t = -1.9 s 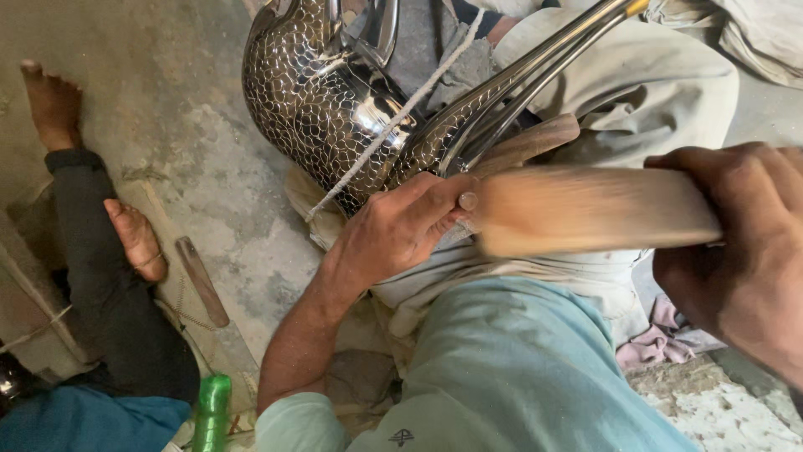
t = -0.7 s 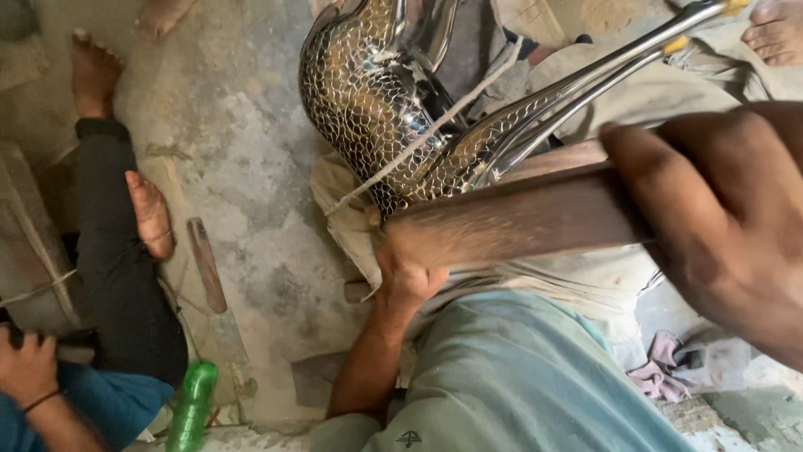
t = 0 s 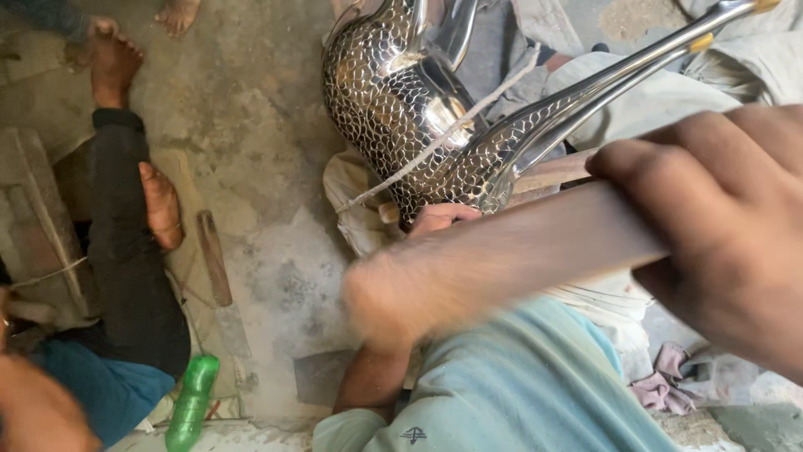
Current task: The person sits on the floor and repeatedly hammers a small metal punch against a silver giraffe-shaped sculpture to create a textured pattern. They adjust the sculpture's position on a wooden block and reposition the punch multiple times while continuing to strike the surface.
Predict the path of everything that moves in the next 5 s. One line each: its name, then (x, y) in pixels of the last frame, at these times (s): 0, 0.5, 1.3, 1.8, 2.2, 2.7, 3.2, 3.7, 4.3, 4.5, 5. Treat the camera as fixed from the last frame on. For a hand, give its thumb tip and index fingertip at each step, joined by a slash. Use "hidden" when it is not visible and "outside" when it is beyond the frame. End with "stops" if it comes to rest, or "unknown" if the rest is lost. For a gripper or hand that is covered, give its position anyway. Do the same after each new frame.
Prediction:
wooden mallet stick: (527, 251) (526, 248) (533, 260) (549, 235) (545, 242) (532, 283) (546, 275) (560, 293) (570, 253) (558, 275) (568, 266)
small metal punch: hidden hidden hidden hidden hidden (443, 243) (446, 243) (452, 253) stops
left hand: (469, 241)/(468, 221) (474, 248)/(473, 224) (468, 246)/(465, 221) (466, 234)/(461, 221) (469, 234)/(463, 223) (477, 236)/(460, 220) (478, 219)/(453, 220) (481, 232)/(463, 232) (494, 259)/(467, 242) (473, 231)/(461, 239) (478, 235)/(471, 232)
right hand: (640, 218)/(606, 157) (647, 248)/(600, 169) (655, 233)/(620, 160) (669, 245)/(616, 170) (648, 235)/(615, 179) (653, 233)/(613, 178) (639, 243)/(625, 177) (640, 246)/(641, 181) (659, 240)/(637, 188) (633, 263)/(642, 194) (652, 240)/(648, 200)

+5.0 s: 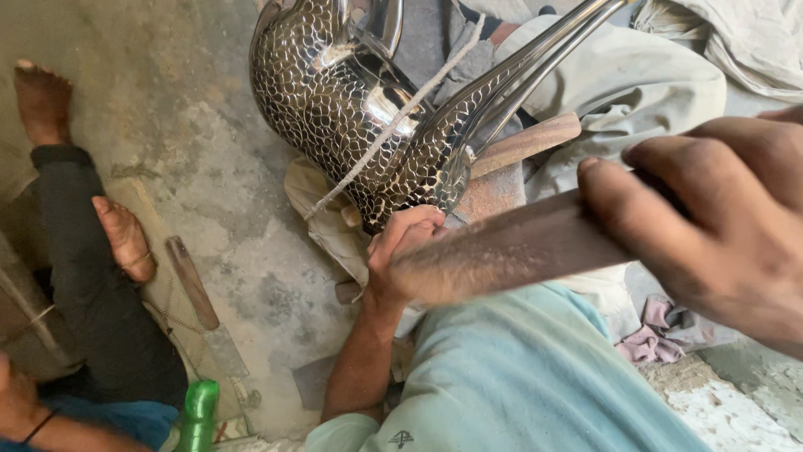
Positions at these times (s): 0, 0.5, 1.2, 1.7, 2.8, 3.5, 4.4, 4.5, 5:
wooden mallet stick: (533, 245) (535, 287) (523, 263) (533, 240) (535, 243) (660, 174) (716, 44) outside (619, 7)
small metal punch: (424, 250) (425, 253) (421, 249) hidden hidden (295, 262) (385, 132) (404, 125) (432, 130)
left hand: (446, 222)/(437, 221) (447, 221)/(430, 224) (440, 229)/(428, 221) (451, 239)/(427, 225) (444, 239)/(422, 227) (312, 258)/(302, 246) (417, 159)/(396, 124) (427, 157)/(405, 113) (446, 165)/(426, 120)
right hand: (613, 206)/(601, 166) (613, 214)/(603, 165) (608, 206)/(602, 158) (618, 217)/(598, 165) (626, 232)/(601, 173) (619, 188)/(643, 183) (661, 138)/(707, 108) (677, 104)/(738, 43) (655, 35)/outside

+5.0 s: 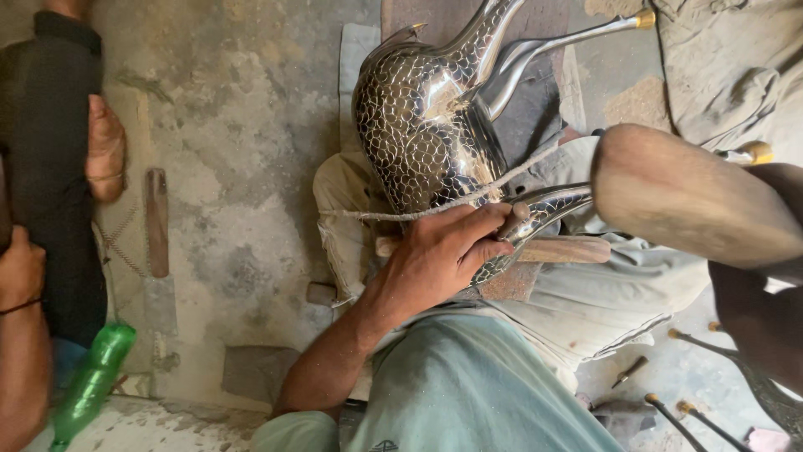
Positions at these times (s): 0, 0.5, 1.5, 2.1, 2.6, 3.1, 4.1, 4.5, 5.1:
wooden mallet stick: (703, 201) (634, 221) (643, 230) (628, 233) (702, 314) (605, 200) (567, 227) (625, 268) (596, 296)
small metal punch: (513, 220) (509, 233) (517, 229) (518, 212) (356, 239) (347, 200) (277, 258) (396, 274) hidden
silver patterned animal sculpture: (434, 153) (434, 153) (434, 153) (434, 153) (434, 153) (438, 149) (419, 219) (420, 210) (420, 210)
left hand: (510, 252)/(514, 210) (514, 256)/(518, 216) (513, 255)/(529, 213) (503, 234)/(518, 198) (379, 257)/(369, 241) (367, 216)/(348, 182) (306, 252)/(289, 243) (417, 280)/(405, 261) (487, 290)/(477, 274)
right hand: (719, 236)/(719, 190) (738, 259)/(734, 189) (733, 268)/(717, 215) (702, 287)/(709, 246) (651, 339)/(682, 328) (584, 232)/(575, 185) (537, 256)/(533, 232) (590, 313)/(615, 282) (695, 311)/(708, 253)

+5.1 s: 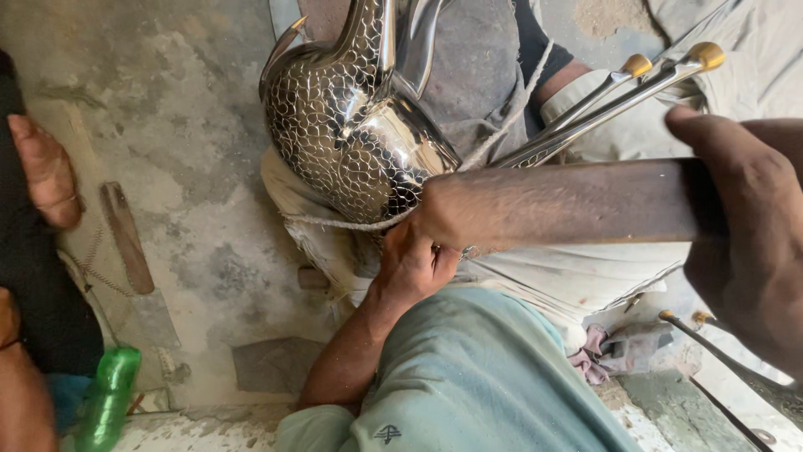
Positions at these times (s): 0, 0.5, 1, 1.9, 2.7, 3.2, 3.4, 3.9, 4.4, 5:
wooden mallet stick: (577, 203) (565, 224) (553, 264) (550, 252) (608, 211) (668, 243) (652, 220) (705, 143) (526, 176) (507, 192)
small metal punch: hidden hidden (451, 220) hidden hidden (495, 230) (413, 199) (427, 195) hidden hidden
left hand: (467, 230)/(452, 215) (467, 237)/(456, 228) (459, 241)/(454, 231) (464, 232)/(459, 211) (462, 230)/(456, 213) (480, 238)/(492, 217) (450, 206)/(436, 194) (457, 211)/(433, 174) (463, 221)/(447, 199) (466, 231)/(453, 220)
right hand: (692, 195)/(697, 115) (652, 216)/(652, 172) (675, 242)/(663, 164) (701, 282)/(674, 203) (705, 238)/(688, 170) (713, 255)/(709, 195) (718, 244)/(723, 205) (712, 226)/(735, 144) (672, 143)/(614, 74) (601, 177)/(576, 111)

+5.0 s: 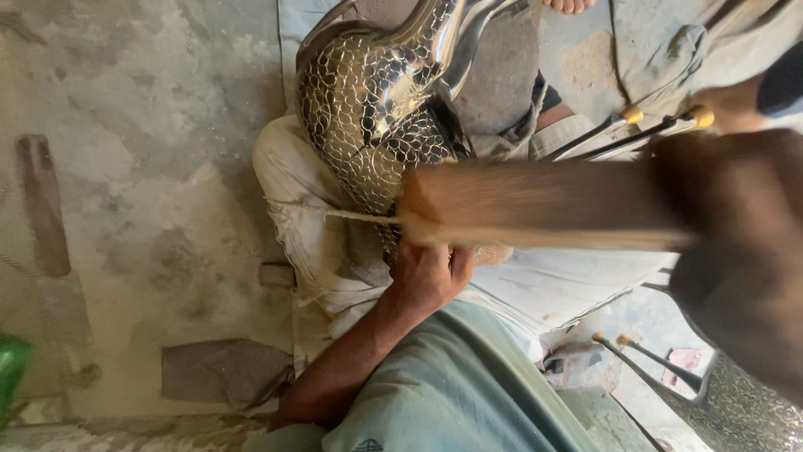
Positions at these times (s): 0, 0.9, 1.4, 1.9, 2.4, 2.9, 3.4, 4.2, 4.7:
wooden mallet stick: (552, 205) (561, 256) (568, 218) (557, 213) (561, 223) (549, 235) (545, 230) (519, 214) (525, 241)
right hand: (645, 201)/(633, 141) (685, 252)/(674, 182) (660, 240)/(662, 166) (681, 260)/(645, 164) (681, 256)/(650, 185) (653, 270)/(675, 182) (662, 241)/(642, 181) (652, 248)/(645, 170) (665, 267)/(625, 179)

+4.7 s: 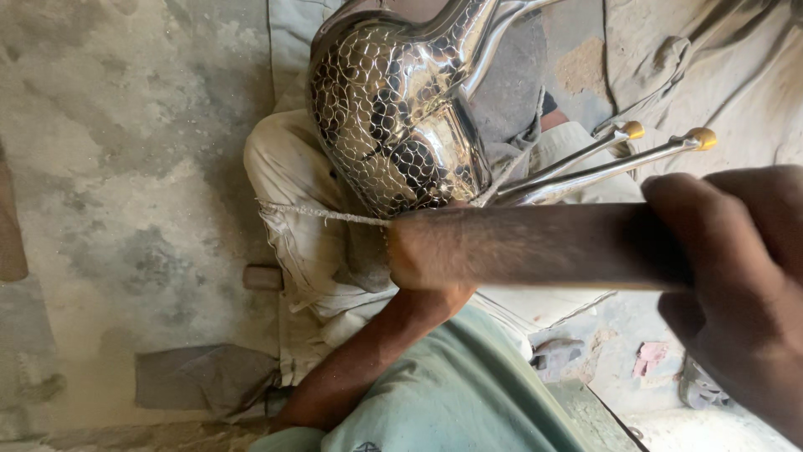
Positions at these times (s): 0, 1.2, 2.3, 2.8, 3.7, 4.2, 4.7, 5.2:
wooden mallet stick: (546, 247) (585, 193) (610, 240) (601, 247) (621, 278) (579, 272) (562, 264) (628, 278)
small metal punch: hidden hidden (519, 230) (516, 234) (522, 240) (520, 246) (521, 248) (516, 243)
left hand: (468, 247)/(464, 240) (485, 228)/(473, 211) (492, 233)/(526, 220) (489, 236)/(521, 223) (475, 233)/(526, 227) (476, 235)/(530, 233) (478, 239)/(526, 234) (479, 242)/(523, 231)
right hand: (685, 275)/(654, 189) (690, 201)/(673, 150) (615, 241)/(640, 230) (610, 271)/(637, 249) (599, 297)/(627, 285) (589, 310)/(611, 285) (581, 303)/(604, 278) (598, 293)/(621, 277)

